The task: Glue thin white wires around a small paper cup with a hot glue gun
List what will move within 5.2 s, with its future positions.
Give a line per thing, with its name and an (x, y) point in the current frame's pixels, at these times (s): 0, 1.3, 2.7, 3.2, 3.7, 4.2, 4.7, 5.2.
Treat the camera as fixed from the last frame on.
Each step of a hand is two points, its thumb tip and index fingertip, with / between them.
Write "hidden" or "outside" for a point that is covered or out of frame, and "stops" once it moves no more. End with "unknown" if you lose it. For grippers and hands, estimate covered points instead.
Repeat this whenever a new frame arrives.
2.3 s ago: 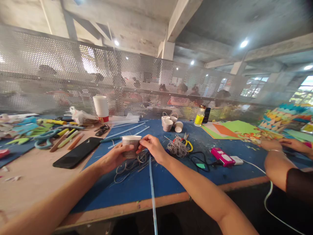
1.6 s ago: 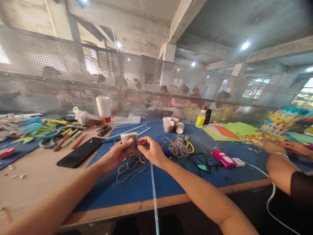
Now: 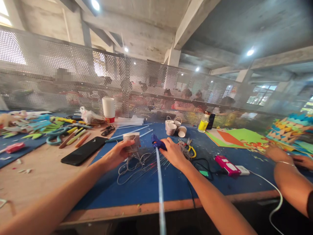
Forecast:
right hand: (160, 148)/(160, 142) (150, 151)/(158, 154) (151, 151)/(160, 154) (151, 151)/(160, 154) (151, 151)/(160, 153) (152, 150)/(161, 153) (152, 150)/(161, 152) (157, 149)/(160, 143)

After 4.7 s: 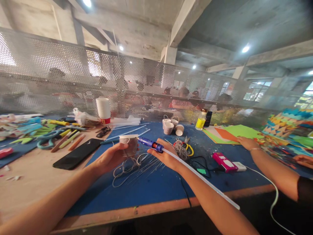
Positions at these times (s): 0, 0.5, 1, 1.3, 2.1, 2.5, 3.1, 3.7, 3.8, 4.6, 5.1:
small paper cup wrapped with cord: (129, 144) (127, 143) (129, 143) (130, 144) (131, 146) (132, 146) (133, 148) stops
blue hot glue gun: (152, 145) (153, 143) (149, 153) stops
left hand: (129, 145)/(136, 141) (128, 144)/(134, 139) (129, 143)/(135, 140) (132, 144)/(138, 141) (135, 148)/(140, 142) (135, 147)/(141, 143) stops
right hand: (148, 150)/(158, 152) (154, 149)/(157, 143) (157, 159)/(155, 150) (144, 152)/(147, 150) (138, 151)/(139, 151) (140, 147)/(142, 145) (143, 141)/(145, 143) stops

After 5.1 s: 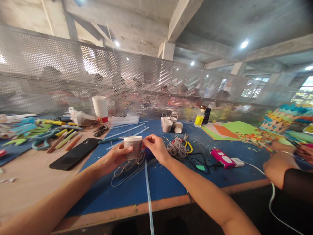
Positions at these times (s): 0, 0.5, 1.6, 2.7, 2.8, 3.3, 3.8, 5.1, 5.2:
small paper cup wrapped with cord: (133, 147) (134, 146) (133, 147) (128, 142) (128, 142) (125, 141) (124, 138) (127, 141) (127, 141)
left hand: (134, 147)/(141, 141) (138, 149)/(142, 143) (137, 150)/(140, 146) (132, 142)/(136, 143) (131, 141)/(136, 143) (131, 144)/(133, 141) (126, 140)/(131, 137) (129, 143)/(134, 138) (130, 143)/(134, 139)
right hand: (142, 139)/(145, 142) (141, 141)/(144, 143) (140, 142)/(143, 144) (136, 154)/(134, 151) (134, 157)/(130, 155) (131, 165)/(125, 163) (130, 158)/(135, 152) (155, 156)/(151, 148) (155, 153)/(150, 146)

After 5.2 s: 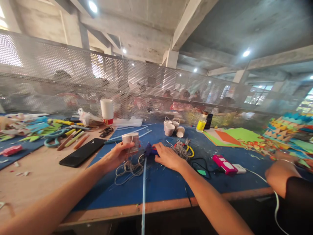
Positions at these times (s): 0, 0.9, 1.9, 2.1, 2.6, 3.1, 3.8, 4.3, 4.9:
blue hot glue gun: (150, 151) (151, 145) (151, 145) (152, 145) (152, 145) (152, 144) (153, 144) (153, 143) (155, 142)
right hand: (157, 156)/(153, 148) (148, 150)/(153, 152) (148, 150)/(155, 153) (148, 149)/(156, 153) (148, 150)/(156, 153) (149, 150)/(156, 152) (149, 149)/(157, 152) (150, 149)/(157, 152) (157, 148)/(159, 141)

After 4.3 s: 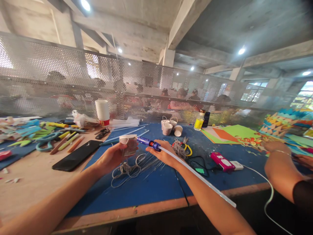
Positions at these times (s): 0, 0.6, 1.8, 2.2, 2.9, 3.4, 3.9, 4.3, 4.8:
small paper cup wrapped with cord: (129, 144) (127, 142) (133, 148) (134, 148) (135, 150) stops
blue hot glue gun: (150, 144) (152, 142) (147, 155) stops
left hand: (128, 145)/(135, 140) (127, 144)/(132, 138) (141, 154)/(141, 141) (138, 150)/(140, 144) (140, 152)/(143, 146) (140, 152)/(143, 146) (141, 152)/(144, 147) stops
right hand: (147, 149)/(155, 152) (155, 148)/(157, 140) (138, 155)/(142, 155) (143, 151)/(146, 149) (145, 145)/(147, 147) stops

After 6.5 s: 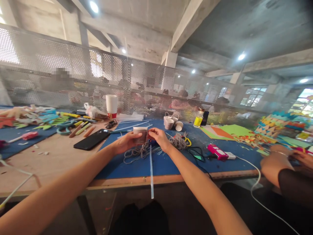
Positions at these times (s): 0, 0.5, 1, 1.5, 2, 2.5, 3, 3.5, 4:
blue hot glue gun: (152, 140) (152, 140) (152, 140) (152, 140) (152, 140) (154, 141) (155, 137) (157, 128) (154, 129)
right hand: (148, 132)/(149, 132) (148, 134)/(149, 133) (152, 131)/(153, 133) (146, 135)/(145, 136) (145, 137)/(141, 136) (159, 145)/(160, 141) (157, 141)/(158, 136) (154, 133)/(154, 134) (150, 132)/(150, 135)

